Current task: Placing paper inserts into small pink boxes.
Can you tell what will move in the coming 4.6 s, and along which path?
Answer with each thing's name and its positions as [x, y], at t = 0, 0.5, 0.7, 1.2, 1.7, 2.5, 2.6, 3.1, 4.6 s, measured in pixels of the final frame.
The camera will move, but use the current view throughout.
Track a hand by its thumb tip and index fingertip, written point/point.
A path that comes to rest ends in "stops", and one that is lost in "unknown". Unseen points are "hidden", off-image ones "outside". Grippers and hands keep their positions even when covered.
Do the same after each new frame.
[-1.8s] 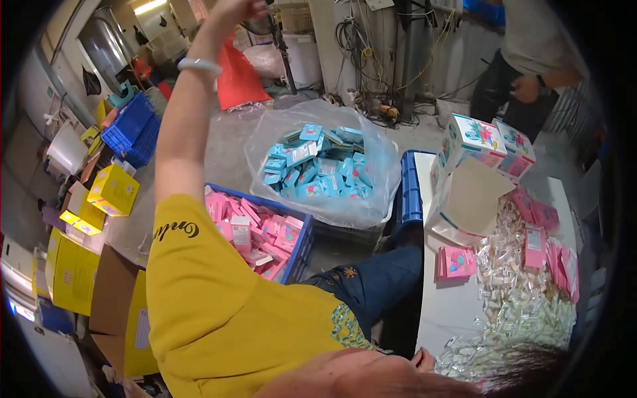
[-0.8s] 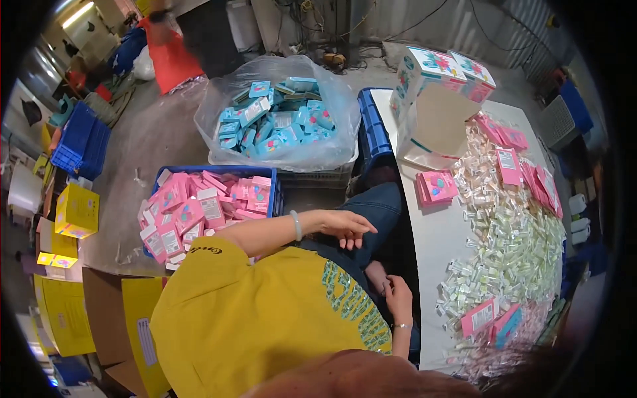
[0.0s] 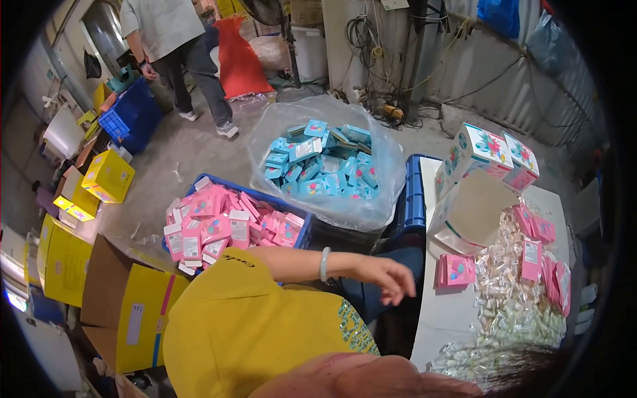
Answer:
small pink box: outside outside outside outside outside outside outside [433, 346] [415, 321]
left hand: [396, 293]/[408, 296] [438, 353]/[504, 340] [428, 361]/[507, 340] [428, 380]/[493, 380] [416, 343]/[426, 357] [397, 337]/[402, 343] [396, 336]/[401, 342] [418, 352]/[429, 347] [421, 306]/[421, 323]
right hand: [413, 313]/[417, 313] [412, 348]/[418, 352] [402, 356]/[413, 364] [265, 245]/[256, 245] [378, 321]/[385, 318] [447, 390]/outside [447, 393]/outside [405, 339]/[448, 361] [455, 344]/[466, 354]

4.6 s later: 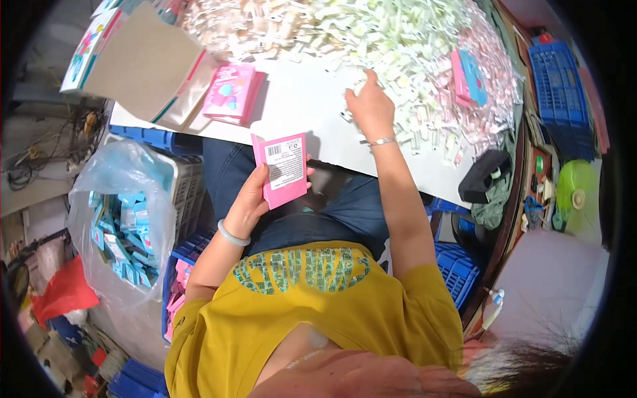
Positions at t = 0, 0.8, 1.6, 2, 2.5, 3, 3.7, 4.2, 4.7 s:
small pink box: [283, 167] [203, 184] [182, 163] [200, 173] [273, 187] [311, 189] [334, 191] [308, 188] [294, 203]
bunch of small clear sachets: hidden hidden hidden [333, 78] [295, 91] [472, 152] [458, 155] [480, 133] [335, 132]
left hand: [259, 162]/[294, 147] [223, 190]/[262, 168] [230, 174]/[259, 143] [224, 180]/[260, 153] [232, 186]/[267, 163] [249, 185]/[285, 166] [262, 185]/[299, 168] [266, 167]/[321, 167] [284, 170]/[335, 178]
right hand: [345, 91]/[368, 75] [278, 68]/[275, 63] [305, 70]/[295, 61] [331, 89]/[326, 74] [295, 100]/[305, 83] [464, 150]/[473, 142] [458, 160]/[458, 150] [460, 138]/[464, 125] [319, 136]/[314, 116]

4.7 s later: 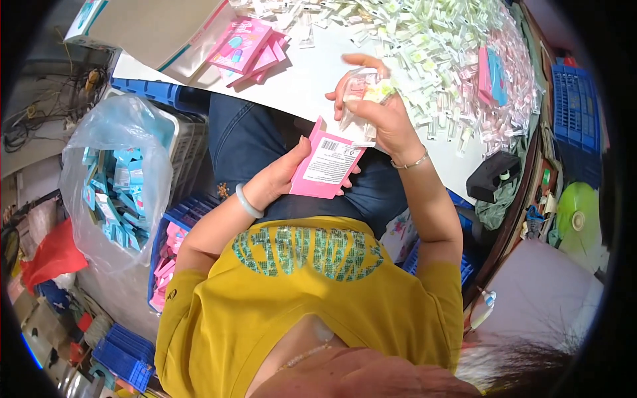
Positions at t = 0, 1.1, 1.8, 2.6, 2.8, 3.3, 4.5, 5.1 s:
small pink box: [327, 162] [327, 153] [325, 160] [322, 158] [319, 161] [316, 169] [315, 184] [314, 190]
bunch of small clear sachets: [363, 99] [393, 100] [352, 118] [331, 128] hidden hidden hidden hidden
left hand: [299, 133]/[350, 150] [290, 131]/[352, 139] [285, 141]/[353, 149] [279, 141]/[349, 145] [279, 144]/[343, 147] [293, 156]/[312, 142] [299, 166]/[308, 154] [305, 170]/[311, 162]
right hand: [346, 101]/[342, 80] [426, 81]/[362, 62] [333, 111]/[303, 92] [346, 119]/[339, 105] [329, 145]/[318, 125] [335, 165]/[339, 139] [336, 169]/[334, 157] [333, 173]/[330, 165]

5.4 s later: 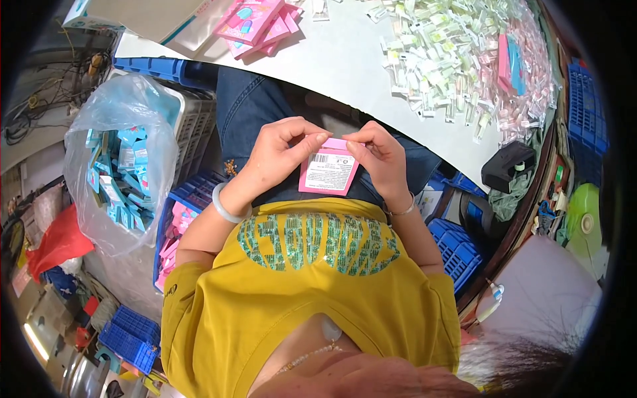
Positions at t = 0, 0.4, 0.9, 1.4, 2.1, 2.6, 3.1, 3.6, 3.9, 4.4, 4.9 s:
small pink box: [329, 167] [328, 169] [328, 170] [327, 158] [259, 10] [289, 24] [312, 46] [315, 37] [291, 30] [320, 53] [336, 53]
stack of pink boxes: [257, 25] [257, 25] [257, 25] [257, 25] [256, 24] [278, 30] [291, 38] [295, 32] [283, 29] [302, 42] [312, 41]
left hand: [321, 140]/[324, 137] [318, 155]/[323, 139] [314, 165]/[317, 144] [307, 150]/[308, 124] [212, 26]/[226, 32] [246, 35]/[242, 32] [262, 48]/[264, 35] [251, 37]/[242, 25] [248, 33]/[237, 26] [273, 52]/[256, 29] [271, 52]/[255, 31]
right hand: [347, 148]/[344, 141] [349, 151]/[345, 142] [348, 167]/[342, 145] [343, 157]/[342, 127] [276, 40]/[271, 26] [295, 16]/[313, 10] [318, 34]/[325, 34] [320, 26]/[315, 21] [295, 15]/[292, 13] [318, 49]/[326, 28] [333, 50]/[341, 31]

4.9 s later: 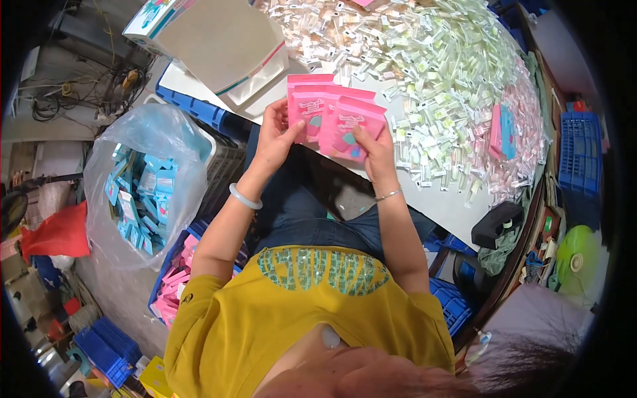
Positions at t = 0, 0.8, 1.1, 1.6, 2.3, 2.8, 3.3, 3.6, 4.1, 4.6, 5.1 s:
small pink box: [353, 130] [286, 96] [289, 89] hidden hidden hidden hidden hidden hidden hidden hidden
small pink box: [496, 131] [496, 131] [496, 131] [496, 131] [505, 124] [472, 119] [345, 154] [305, 158] [293, 172] [302, 177] [313, 184]
stack of pink boxes: [335, 118] [290, 97] [293, 92] [289, 95] stops
bunch of small clear sachets: hidden hidden hidden hidden hidden hidden hidden hidden [327, 125] [362, 75] [380, 62]
left hand: [301, 122]/[290, 100] [277, 97]/[265, 86] [274, 90]/[269, 84] [243, 135]/[245, 114] unknown
right hand: [352, 128]/[360, 110] [308, 95]/[309, 93] [298, 108]/[303, 97] [409, 129]/[414, 119] [503, 137]/[510, 134] [487, 138]/[485, 130] [365, 162]/[356, 152] [353, 139]/[347, 137] [341, 127]/[335, 118] [363, 85]/[368, 85] [375, 66]/[390, 59]

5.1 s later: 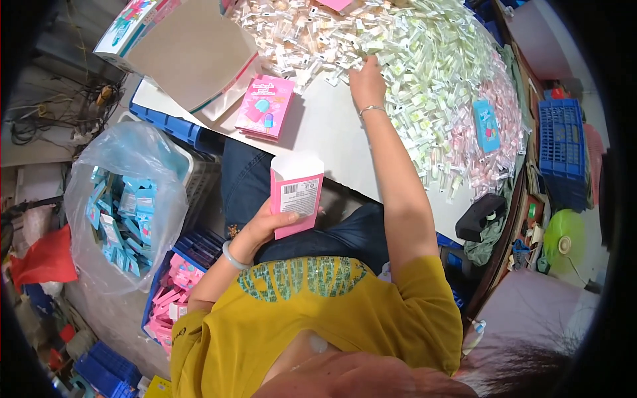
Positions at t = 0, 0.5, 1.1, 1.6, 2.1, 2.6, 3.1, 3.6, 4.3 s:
small pink box: [296, 197] [290, 193] [293, 202] [318, 205] [410, 221] [345, 201] [332, 195] [345, 203] [350, 210]
bunch of small clear sachets: [356, 66] [369, 110] [347, 133] [397, 188] [202, 271] [479, 162] [495, 175] [383, 161] [386, 168]
left hand: [294, 217]/[311, 189] [287, 210]/[307, 186] [285, 216]/[305, 192] [305, 215]/[321, 192] [398, 235]/[403, 213] [331, 210]/[345, 194] [298, 185]/[342, 183] [314, 174]/[355, 187] [321, 184]/[361, 196]
right hand: [351, 70]/[366, 62] [350, 114]/[363, 100] [334, 135]/[345, 112] [388, 179]/[392, 165] [219, 279]/[205, 260] [471, 173]/[474, 161] [489, 172]/[497, 169] [389, 147]/[391, 126] [417, 137]/[393, 132]

